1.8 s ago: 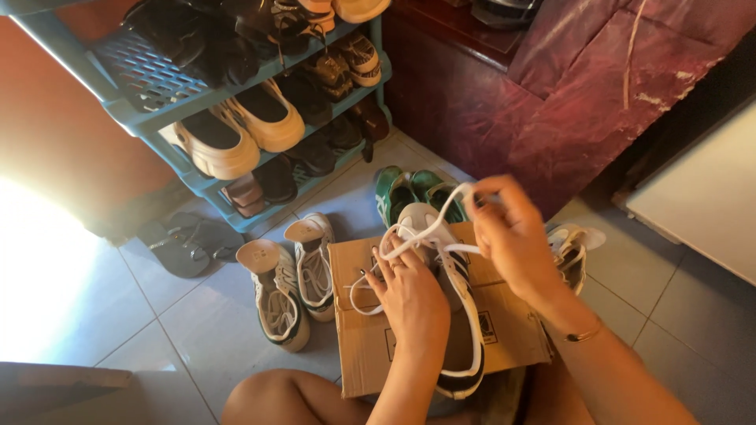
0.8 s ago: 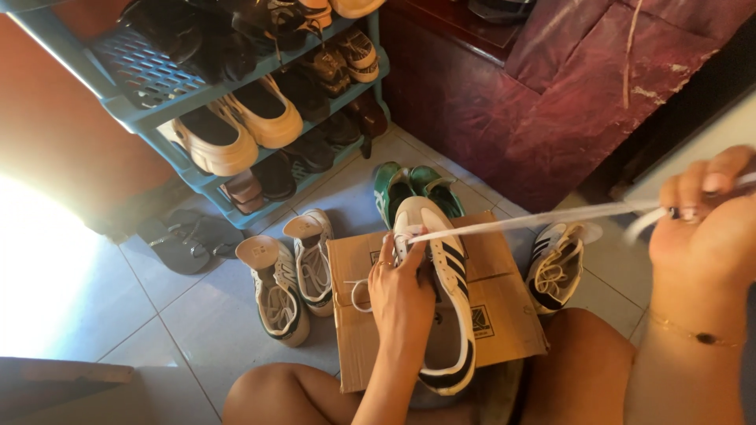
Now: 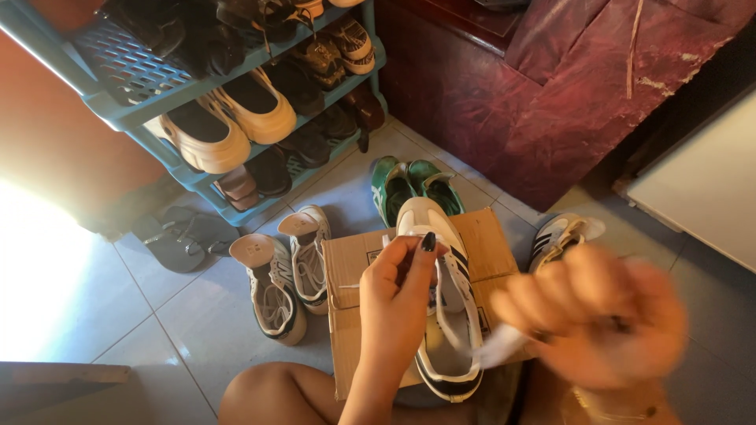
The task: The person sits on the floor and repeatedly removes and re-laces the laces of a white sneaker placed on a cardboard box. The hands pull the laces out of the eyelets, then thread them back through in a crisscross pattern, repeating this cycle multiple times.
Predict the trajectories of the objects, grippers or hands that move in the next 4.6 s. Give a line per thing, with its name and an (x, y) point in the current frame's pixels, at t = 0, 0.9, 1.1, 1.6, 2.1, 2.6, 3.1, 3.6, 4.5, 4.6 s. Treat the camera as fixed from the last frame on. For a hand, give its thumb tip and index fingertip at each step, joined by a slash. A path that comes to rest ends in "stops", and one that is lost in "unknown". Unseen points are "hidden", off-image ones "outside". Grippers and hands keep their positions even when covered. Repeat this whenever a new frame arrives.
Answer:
white shoelace: (455, 307) (465, 286) (463, 278) (475, 313) (465, 293) (466, 294) (467, 294) (468, 313) (462, 298) (449, 253)
left hand: (429, 246)/(443, 252) (416, 265)/(393, 243) (423, 283)/(406, 257) (453, 323)/(442, 332) (422, 272)/(388, 241) (415, 277)/(389, 239) (415, 276)/(390, 240) (417, 277)/(394, 247) (422, 282)/(390, 244) (420, 284)/(390, 242)
right hand: (626, 262)/(605, 313) (571, 300)/(522, 300) (472, 242)/(458, 233) (428, 235)/(428, 234) (433, 231)/(430, 229) (416, 226)/(415, 228) (415, 230)/(413, 229) (408, 245)/(421, 254) (399, 233)/(405, 237) (456, 179)/(453, 182)

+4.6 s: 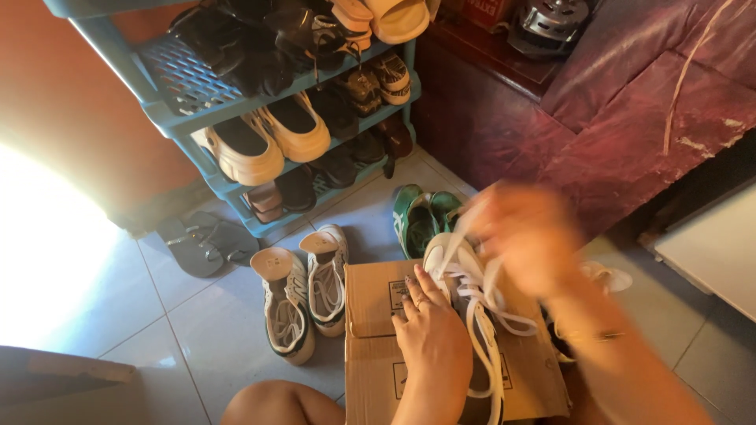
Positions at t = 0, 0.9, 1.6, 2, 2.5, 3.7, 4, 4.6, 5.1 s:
white shoelace: (478, 289) (510, 277) (468, 292) (468, 305) (454, 329) (466, 293) (474, 286) (484, 271) (471, 298)
left hand: (440, 314)/(412, 269) (449, 312)/(421, 282) (452, 308)/(410, 267) (445, 305)/(411, 266) (447, 299)/(411, 264) (450, 302)/(415, 263) (442, 303)/(415, 266) (438, 303)/(413, 265) (449, 304)/(414, 266)
right hand: (491, 217)/(487, 219) (400, 266)/(414, 272) (479, 285)/(488, 283) (483, 259)/(487, 253) (464, 275)/(472, 276) (477, 272)/(476, 250) (487, 239)/(491, 237) (521, 229)/(523, 221) (483, 257)/(478, 253)

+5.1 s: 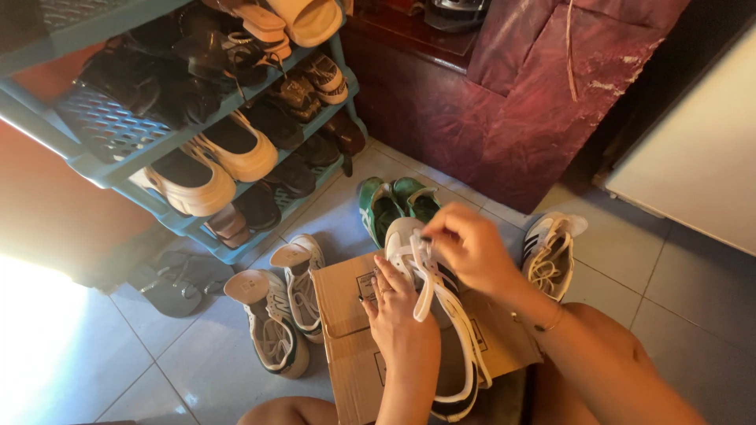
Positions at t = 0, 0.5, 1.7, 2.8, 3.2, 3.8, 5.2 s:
white shoelace: (428, 277) (430, 271) (429, 270) (447, 291) (449, 291) (427, 243) (431, 265)
right hand: (432, 236)/(427, 233) (429, 254)/(433, 249) (428, 252)/(430, 236) (414, 250)/(417, 248) (417, 263)/(423, 252) (396, 145)/(409, 146) (405, 219)/(407, 246)

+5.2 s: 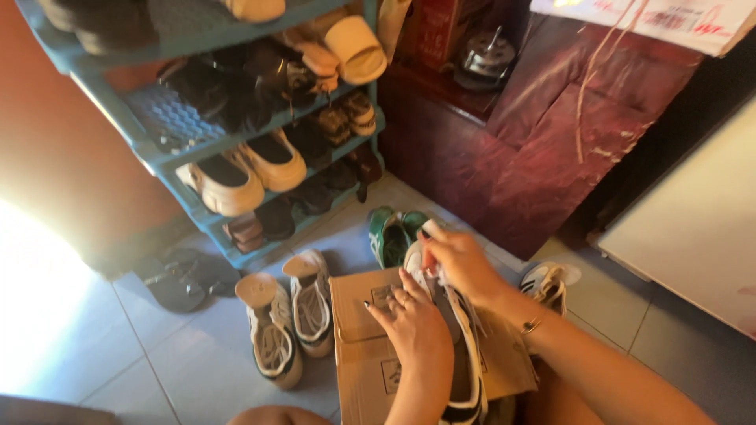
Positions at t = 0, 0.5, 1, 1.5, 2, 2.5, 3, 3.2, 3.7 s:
white sneaker with black stripes: (456, 331) (449, 313) (449, 322) (448, 325) (445, 325) (444, 328) (443, 328) (447, 329) (453, 329)
white shoelace: (446, 283) (473, 197) (484, 217) (440, 262) (455, 276) (459, 302) (461, 298) (434, 260) (433, 268)
left hand: (418, 306)/(396, 270) (412, 294)/(397, 267) (419, 298)/(398, 263) (418, 307)/(395, 265) (414, 306)/(391, 261) (420, 298)/(401, 276) (410, 302)/(402, 270) (415, 307)/(407, 274) (425, 297)/(417, 268)
right hand: (427, 239)/(426, 264) (488, 71)/(482, 93) (476, 81)/(469, 109) (434, 274)/(455, 269) (424, 248)/(423, 257) (421, 247)/(422, 266) (415, 247)/(415, 256) (431, 223)/(425, 236) (433, 233)/(433, 254)

